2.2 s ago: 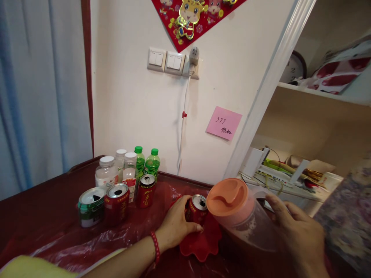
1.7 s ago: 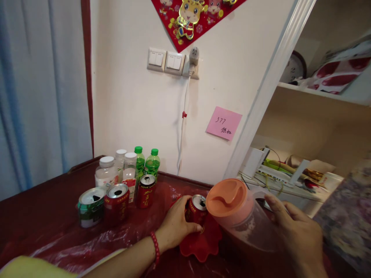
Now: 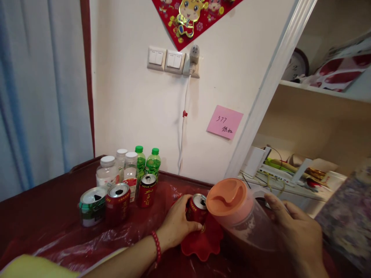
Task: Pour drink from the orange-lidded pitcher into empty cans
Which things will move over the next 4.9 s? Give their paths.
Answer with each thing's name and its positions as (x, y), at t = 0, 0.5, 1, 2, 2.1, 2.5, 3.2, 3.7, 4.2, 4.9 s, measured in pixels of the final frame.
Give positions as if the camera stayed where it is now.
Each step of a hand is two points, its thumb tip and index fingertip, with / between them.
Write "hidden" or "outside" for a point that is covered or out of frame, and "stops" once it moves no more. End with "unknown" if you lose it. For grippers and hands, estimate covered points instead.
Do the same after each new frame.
orange-lidded clear pitcher: (247, 225) (244, 223) (246, 218) (249, 210) stops
left hand: (200, 227)/(196, 201) (199, 226)/(197, 199) (198, 220)/(195, 196) (198, 218)/(193, 195) (199, 219)/(193, 195) (200, 218)/(195, 193) (200, 220)/(195, 192) (176, 157)/(168, 149) (135, 143)/(131, 130) (172, 157)/(166, 145)

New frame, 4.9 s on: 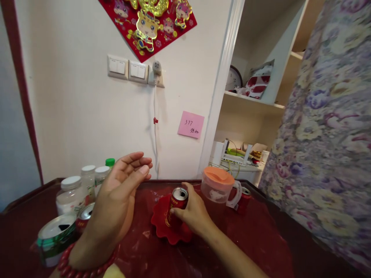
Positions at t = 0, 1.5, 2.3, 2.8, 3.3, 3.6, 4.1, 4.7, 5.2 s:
orange-lidded clear pitcher: (216, 193) (217, 191) (217, 193) (222, 196) (220, 200) (218, 202) (216, 204) stops
left hand: (150, 164)/(142, 155) (183, 211)/(177, 192) (181, 212)/(178, 193) (179, 210)/(176, 190) (181, 212)/(178, 192) (182, 212)/(178, 192) (183, 214)/(179, 194) (184, 218)/(180, 197) (185, 220)/(180, 198)
right hand: (174, 211)/(181, 183) (241, 182)/(233, 190) (242, 184)/(238, 197) (246, 177)/(245, 193) (239, 174)/(243, 187) (236, 176)/(238, 188) (232, 177)/(234, 189) (231, 177)/(234, 192) (229, 178)/(233, 192)

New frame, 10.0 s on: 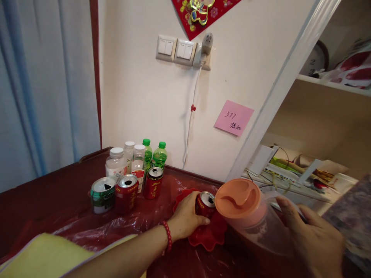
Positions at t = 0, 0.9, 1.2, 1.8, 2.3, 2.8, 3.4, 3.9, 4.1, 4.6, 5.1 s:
orange-lidded clear pitcher: (256, 226) (254, 225) (253, 225) (253, 225) (253, 226) (255, 222) (256, 205) (253, 207) (255, 209) stops
open red drink can: (205, 207) (204, 207) (204, 207) (204, 206) (204, 206) (204, 204) (205, 204) (205, 203) (204, 201) stops
left hand: (208, 225)/(205, 197) (208, 224)/(205, 197) (207, 224)/(205, 197) (207, 223)/(205, 197) (207, 223)/(206, 196) (207, 218)/(206, 192) (211, 215)/(206, 191) (211, 215)/(205, 191) (212, 213)/(204, 190) (210, 212)/(203, 189) (208, 212)/(201, 190)
right hand: (279, 196)/(283, 214) (277, 197)/(279, 212) (276, 197)/(277, 211) (275, 197)/(278, 212) (275, 196)/(279, 214) (283, 193)/(289, 219) (314, 205)/(298, 222) (307, 211)/(290, 226) (310, 214)/(291, 225) (314, 215)/(300, 217) unknown

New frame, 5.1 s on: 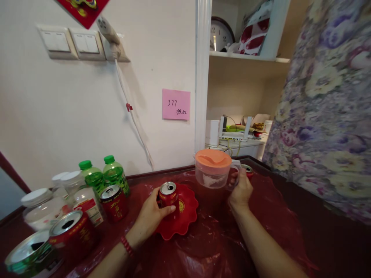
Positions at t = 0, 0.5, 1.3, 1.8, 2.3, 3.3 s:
orange-lidded clear pitcher: (213, 181) (213, 182) (215, 189) (215, 192) (215, 195) (213, 197)
open red drink can: (169, 198) (169, 199) (168, 198) (171, 200) (172, 200) (175, 202)
left hand: (175, 206)/(168, 188) (176, 207)/(168, 188) (175, 208)/(169, 187) (177, 211)/(170, 189) (178, 214)/(171, 191) (181, 217)/(173, 193)

